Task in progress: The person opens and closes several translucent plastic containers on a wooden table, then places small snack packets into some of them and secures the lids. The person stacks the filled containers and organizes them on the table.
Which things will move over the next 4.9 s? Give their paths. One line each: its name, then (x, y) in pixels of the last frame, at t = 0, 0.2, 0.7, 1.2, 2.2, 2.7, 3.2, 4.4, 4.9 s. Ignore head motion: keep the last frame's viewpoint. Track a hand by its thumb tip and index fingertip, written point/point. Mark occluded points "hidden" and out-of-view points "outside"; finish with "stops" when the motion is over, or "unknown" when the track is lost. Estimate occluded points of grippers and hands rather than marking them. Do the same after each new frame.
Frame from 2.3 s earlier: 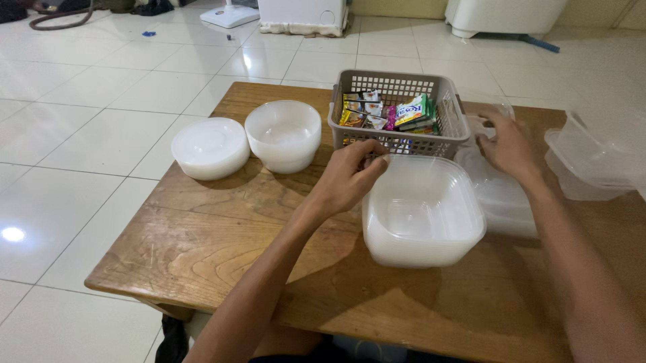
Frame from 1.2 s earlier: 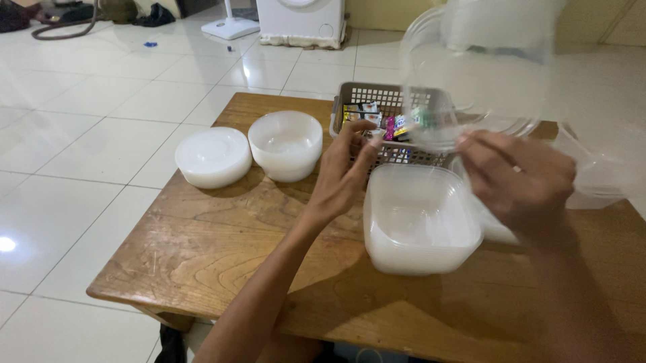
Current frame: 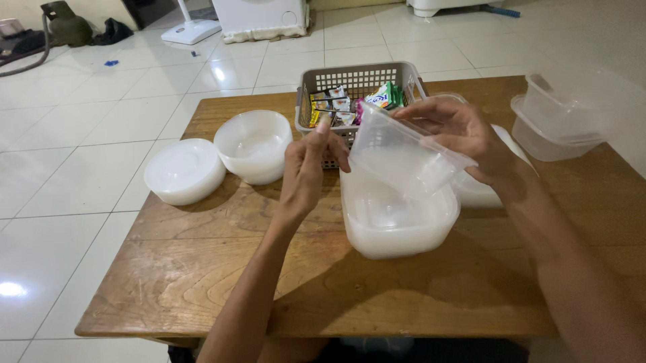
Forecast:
clear square plastic container: (406, 151) (399, 173) (398, 190) stops
clear square plastic lid: (447, 103) (447, 103) (447, 103) (447, 103) (447, 103) (447, 103) (445, 111) (508, 122) (500, 167)
left hand: (316, 124)/(343, 157) (326, 129)/(336, 175) (370, 157)/(360, 178) (364, 152)/(357, 176) stops
right hand: (423, 147)/(405, 119) (418, 162)/(394, 141) (440, 118)/(440, 108) (457, 186)/(459, 143) (456, 200)/(461, 136) (453, 181)/(464, 125) (435, 120)/(429, 118) (554, 103)/(553, 94) (521, 163)/(521, 134)

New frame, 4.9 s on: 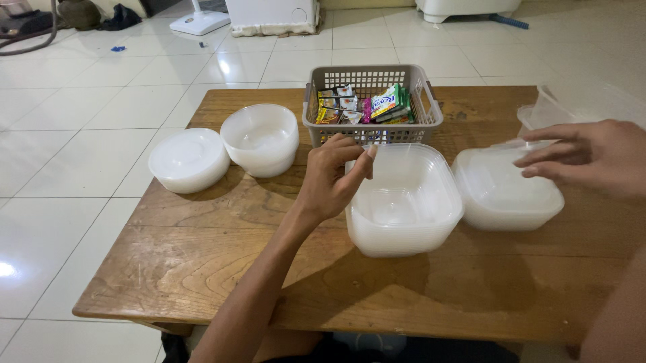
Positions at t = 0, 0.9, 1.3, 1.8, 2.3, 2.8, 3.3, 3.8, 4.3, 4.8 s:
clear square plastic container: (585, 109) (585, 109) (590, 112) (577, 51) (447, 86) (409, 112) (409, 122) (406, 143) (408, 189) (408, 189)
clear square plastic lid: (574, 126) (574, 126) (574, 126) (574, 126) (574, 126) (574, 126) (574, 126) (574, 126) (574, 126) (565, 116)
stack of square plastic lids: (508, 189) (506, 188) (523, 188) stops
left hand: (373, 151)/(366, 174) (372, 150)/(366, 174) (374, 151)/(369, 172) (375, 151)/(370, 174) (355, 132)/(360, 145) (336, 137)/(340, 113) (313, 138)/(354, 102) (331, 133)/(371, 119) (358, 141)/(368, 124) (369, 162)/(375, 148)
right hand: (530, 168)/(531, 139) (475, 190)/(488, 149) (525, 136)/(539, 112) (581, 101)/(571, 104) (468, 132)/(467, 133) (438, 158)/(430, 153) (435, 178)/(423, 172) (419, 190)/(394, 189) (425, 195)/(415, 166) (492, 128)/(499, 104)

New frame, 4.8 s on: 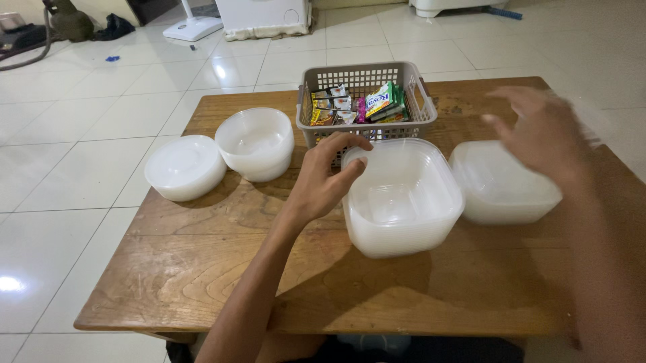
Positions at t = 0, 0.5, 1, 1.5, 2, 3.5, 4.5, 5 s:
clear square plastic container: (565, 133) (565, 133) (565, 133) (565, 133) (565, 133) (441, 70) (432, 133) (395, 145)
clear square plastic lid: (559, 108) (555, 104) (537, 75) (521, 115) (508, 169) stops
left hand: (361, 162)/(367, 147) (363, 161)/(367, 146) (364, 158)/(368, 147) (363, 158)/(369, 146) (364, 157)/(368, 145) (356, 154)/(364, 151) (389, 200)/(360, 102) (344, 144)/(359, 103)
right hand: (485, 123)/(492, 99) (570, 121)/(572, 118) (593, 82)/(597, 73) (585, 97)/(581, 81) (571, 164)/(569, 160) (447, 143)/(435, 140) (430, 175)/(440, 150) (440, 208)/(431, 146)

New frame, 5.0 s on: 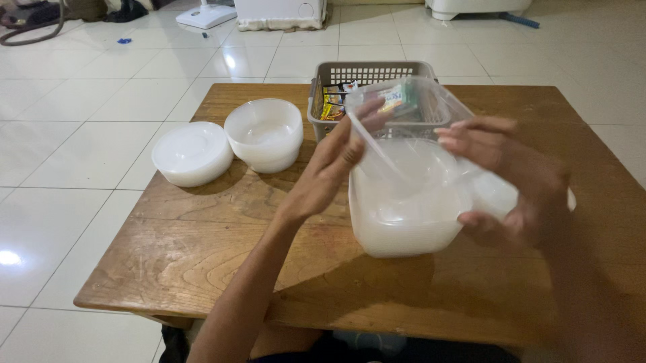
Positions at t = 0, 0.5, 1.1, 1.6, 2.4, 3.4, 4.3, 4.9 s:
clear square plastic container: (419, 144) (415, 166) (434, 183) (434, 183) (547, 121) (520, 112) hidden hidden
clear square plastic lid: (524, 177) (524, 177) (524, 177) (542, 167) hidden hidden hidden hidden
stack of square plastic containers: (408, 202) (408, 202) (408, 202) (408, 202) (538, 138) (510, 129) stops
stack of square plastic lids: (510, 194) (510, 194) (510, 194) (542, 177) (606, 163) (588, 160) stops
left hand: (362, 142)/(376, 101) (335, 117)/(357, 101) (366, 138)/(367, 126) (406, 248)/(415, 200) (526, 163)/(521, 142) (392, 142)/(391, 107) (344, 148)/(353, 109) (292, 149)/(282, 130)
right hand: (457, 212)/(451, 148) (422, 205)/(423, 182) (492, 162)/(502, 120) (502, 207)/(503, 145) (567, 187)/(602, 137) (570, 120)/(576, 100) (403, 187)/(401, 170) (401, 186)/(391, 166)

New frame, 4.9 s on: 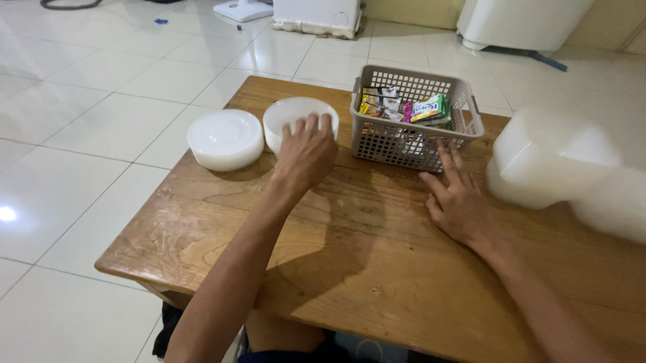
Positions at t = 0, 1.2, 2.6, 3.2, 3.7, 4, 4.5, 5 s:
stack of square plastic lids: (618, 202) (618, 202) (611, 191) (614, 192) (628, 188) stops
stack of round plastic lids: (225, 139) (225, 139) (234, 134) (241, 129) stops
left hand: (330, 144)/(323, 125) (325, 152)/(318, 130) (254, 135)/(229, 130) (266, 133)/(240, 120) (274, 140)/(227, 111) (272, 136)/(224, 115) (270, 137)/(221, 117) (268, 130)/(220, 108)
right hand: (431, 197)/(424, 176) (496, 166)/(499, 156) (591, 188)/(627, 181) (599, 182)/(638, 175) (555, 162)/(574, 145) (423, 214)/(426, 174) (416, 221)/(418, 188) (415, 221)/(418, 188)

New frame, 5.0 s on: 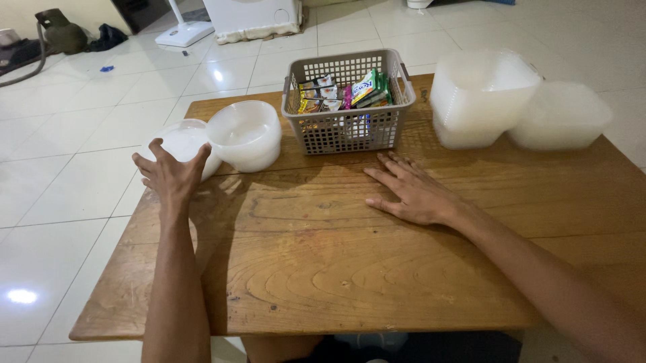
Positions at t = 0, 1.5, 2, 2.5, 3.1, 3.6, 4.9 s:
clear round plastic lid: (186, 141) (236, 215) (243, 255) (243, 216) (233, 214) stops
clear round plastic bowl: hidden hidden hidden hidden (245, 127) (243, 125) (394, 194)
left hand: (209, 150)/(156, 141) (207, 173)/(207, 177) (242, 219)/(239, 199) (238, 192)/(218, 195) (228, 175)/(211, 178) (254, 142)/(252, 139) (355, 228)/(363, 219)
right hand: (370, 203)/(369, 169) (369, 203)/(368, 169) (368, 202)/(368, 168) (367, 202)/(367, 168) (368, 203)/(367, 169) (367, 202)/(367, 168) (398, 163)/(394, 155)

